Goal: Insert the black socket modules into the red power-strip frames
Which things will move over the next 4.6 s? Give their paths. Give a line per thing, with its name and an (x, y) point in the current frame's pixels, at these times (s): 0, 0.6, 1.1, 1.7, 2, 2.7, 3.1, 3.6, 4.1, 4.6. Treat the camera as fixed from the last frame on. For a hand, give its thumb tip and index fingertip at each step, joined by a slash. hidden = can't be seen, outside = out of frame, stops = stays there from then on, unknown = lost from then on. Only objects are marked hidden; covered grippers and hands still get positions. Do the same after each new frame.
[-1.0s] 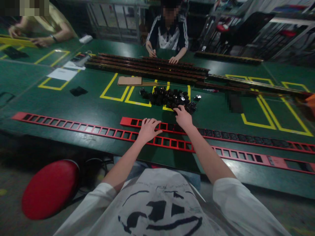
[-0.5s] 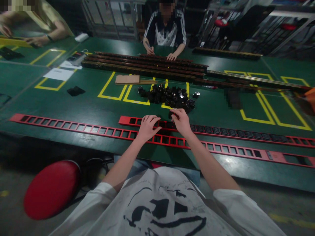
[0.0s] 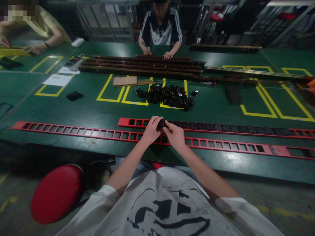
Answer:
right hand: (164, 127)/(162, 121) (179, 127)/(178, 121) (176, 127)/(175, 121) stops

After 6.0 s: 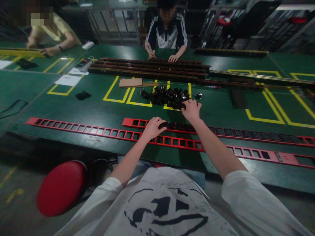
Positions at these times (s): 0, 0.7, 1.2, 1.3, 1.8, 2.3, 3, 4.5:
black socket module: (184, 106) (180, 109) (163, 121) (162, 121) (152, 122) (155, 124) stops
left hand: (166, 127)/(166, 122) (166, 127)/(166, 121) (165, 125)/(164, 117) (163, 124)/(162, 117) (155, 127)/(156, 119) (156, 128)/(158, 120) stops
right hand: (183, 108)/(182, 104) (179, 113)/(177, 104) (166, 126)/(165, 120) (166, 126)/(164, 123) (178, 125)/(176, 125) stops

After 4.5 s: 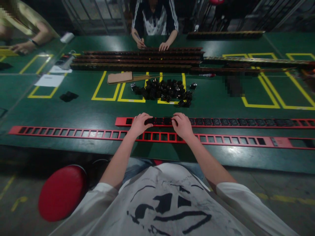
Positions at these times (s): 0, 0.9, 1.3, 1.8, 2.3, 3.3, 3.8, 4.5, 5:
left hand: (152, 124)/(153, 118) (153, 123)/(153, 119) (154, 124)/(154, 118) (152, 123)/(153, 118) (151, 123)/(153, 118) (155, 120)/(155, 118) (168, 115)/(164, 117) (162, 126)/(156, 115) (159, 124)/(154, 113)
right hand: (173, 120)/(171, 120) (173, 120)/(171, 120) (171, 121)/(170, 119) (170, 121)/(169, 118) (171, 121)/(169, 118) (170, 121)/(169, 118) (169, 123)/(169, 116) (168, 123)/(170, 115) (166, 125)/(171, 114)

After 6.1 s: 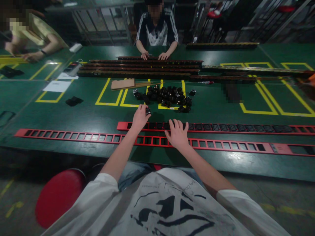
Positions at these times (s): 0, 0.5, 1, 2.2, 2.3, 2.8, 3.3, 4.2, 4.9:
black socket module: (148, 111) (141, 119) (138, 122) (143, 124) stops
left hand: (149, 115)/(149, 108) (144, 122)/(142, 116) (142, 124)/(140, 121) (147, 128)/(145, 121) (148, 129)/(146, 122) (148, 129)/(147, 121) (148, 129)/(147, 121) (149, 129)/(148, 122) (144, 126)/(147, 123)

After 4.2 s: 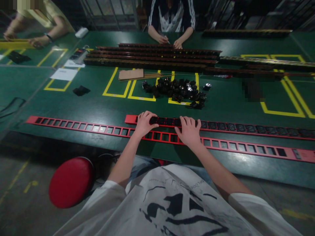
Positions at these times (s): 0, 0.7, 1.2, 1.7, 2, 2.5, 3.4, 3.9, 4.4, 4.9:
black socket module: hidden hidden hidden hidden hidden (157, 95) (158, 99) (143, 112) (144, 115) (143, 117)
left hand: (158, 124)/(157, 117) (153, 121)/(156, 117) (153, 122)/(155, 118) (155, 124)/(157, 117) (155, 124)/(157, 118) (157, 117)/(156, 118) (158, 105)/(160, 96) (144, 114)/(145, 107) (147, 117)/(144, 113) (146, 116)/(147, 114)

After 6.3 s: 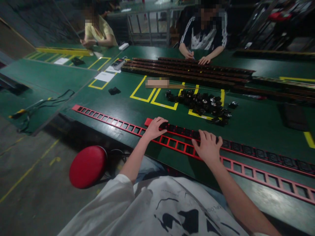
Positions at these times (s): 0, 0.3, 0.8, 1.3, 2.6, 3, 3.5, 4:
black socket module: hidden hidden hidden (180, 100) (180, 100) (180, 100) (178, 99) (164, 105)
left hand: (166, 130)/(168, 122) (165, 130)/(168, 123) (166, 130)/(168, 123) (164, 127)/(167, 123) (166, 128)/(170, 124) (168, 120)/(166, 122) (171, 103)/(175, 95) (163, 108)/(162, 103)

